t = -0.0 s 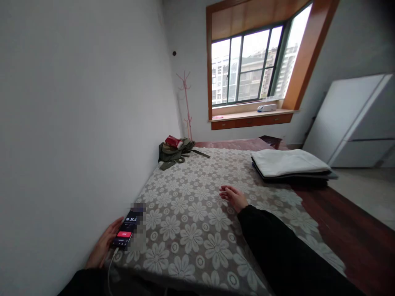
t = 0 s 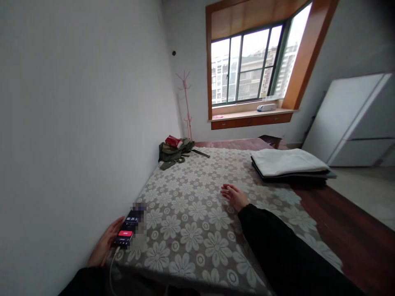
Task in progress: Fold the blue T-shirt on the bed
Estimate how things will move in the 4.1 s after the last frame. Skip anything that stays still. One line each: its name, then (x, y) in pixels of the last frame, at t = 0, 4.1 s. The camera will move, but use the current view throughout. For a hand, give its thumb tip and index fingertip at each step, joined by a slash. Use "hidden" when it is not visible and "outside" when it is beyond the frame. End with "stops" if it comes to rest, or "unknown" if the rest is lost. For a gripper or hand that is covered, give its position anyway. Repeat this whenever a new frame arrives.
right hand: (227, 186)/(228, 187) (178, 158)/(177, 161)

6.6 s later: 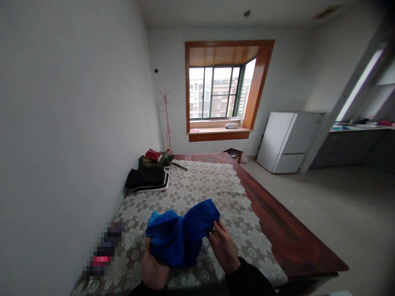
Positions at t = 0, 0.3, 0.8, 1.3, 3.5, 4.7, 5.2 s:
blue T-shirt: (181, 236) (187, 242) (190, 247) (190, 245) (201, 242) (197, 145) (200, 219)
right hand: (214, 223)/(212, 220) (235, 228)/(233, 224) (234, 232)/(234, 220) (232, 228)/(225, 219) (255, 240)/(255, 243) (279, 85)/(286, 82) (310, 240)/(307, 236)

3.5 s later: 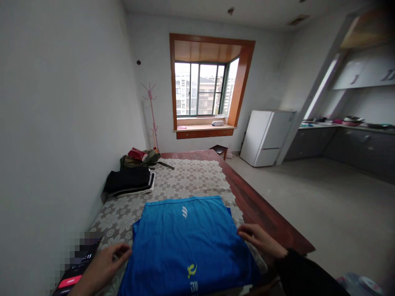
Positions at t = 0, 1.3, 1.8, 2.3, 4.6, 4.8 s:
blue T-shirt: (187, 245) (180, 144) (185, 222) (197, 264) (187, 240) (187, 241)
left hand: (131, 253)/(132, 255) (96, 85)/(86, 75) unknown
right hand: (239, 236)/(239, 239) (261, 82)/(267, 79) (288, 235)/(285, 231) (278, 194)/(272, 193) (223, 198)/(225, 201) (227, 196)/(228, 198)

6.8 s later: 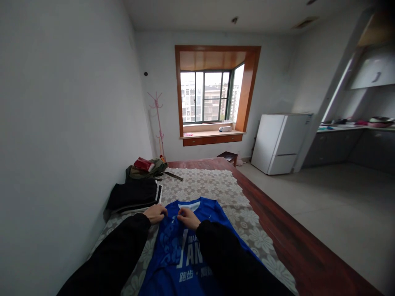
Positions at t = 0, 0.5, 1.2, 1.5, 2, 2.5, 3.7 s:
blue T-shirt: (188, 257) (188, 256) (189, 270) (187, 274) (187, 280) (200, 279) (199, 268)
left hand: (164, 217)/(166, 218) (162, 215)/(159, 213) (138, 287)/(153, 261) (136, 284)/(150, 263) (145, 289)/(158, 271) (167, 263)/(168, 243) (172, 232)/(161, 220)
right hand: (177, 218)/(177, 218) (179, 220)/(179, 219) (151, 237)/(147, 228) (150, 237)/(149, 223) (152, 236)/(153, 220) (215, 222)/(208, 215) (211, 218)/(215, 206)

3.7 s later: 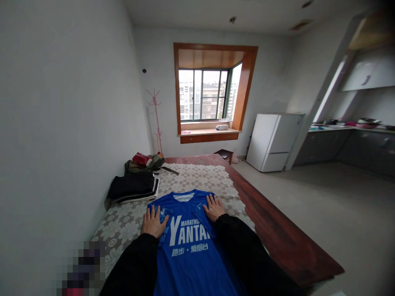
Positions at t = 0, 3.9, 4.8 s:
blue T-shirt: (190, 247) (192, 256) (191, 260)
left hand: (167, 217)/(158, 208) (137, 215)/(137, 216) unknown
right hand: (202, 206)/(207, 197) (230, 200)/(229, 200) (274, 295)/(277, 294)

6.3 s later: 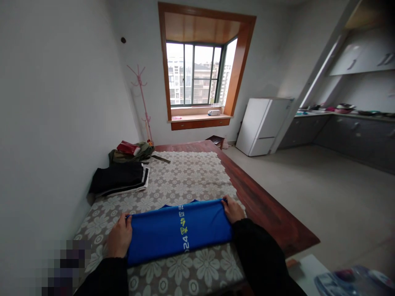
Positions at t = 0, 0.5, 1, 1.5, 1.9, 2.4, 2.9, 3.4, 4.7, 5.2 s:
left hand: (131, 217)/(131, 217) (128, 232)/(119, 227) (144, 233)/(144, 224) (176, 227)/(173, 212) (177, 226)/(173, 211) (177, 226)/(173, 210) (178, 226)/(172, 209) (178, 226)/(172, 209) (115, 295)/(120, 281) (126, 275)/(130, 273)
right hand: (224, 202)/(223, 201) (228, 212)/(228, 200) (212, 216)/(208, 206) unknown

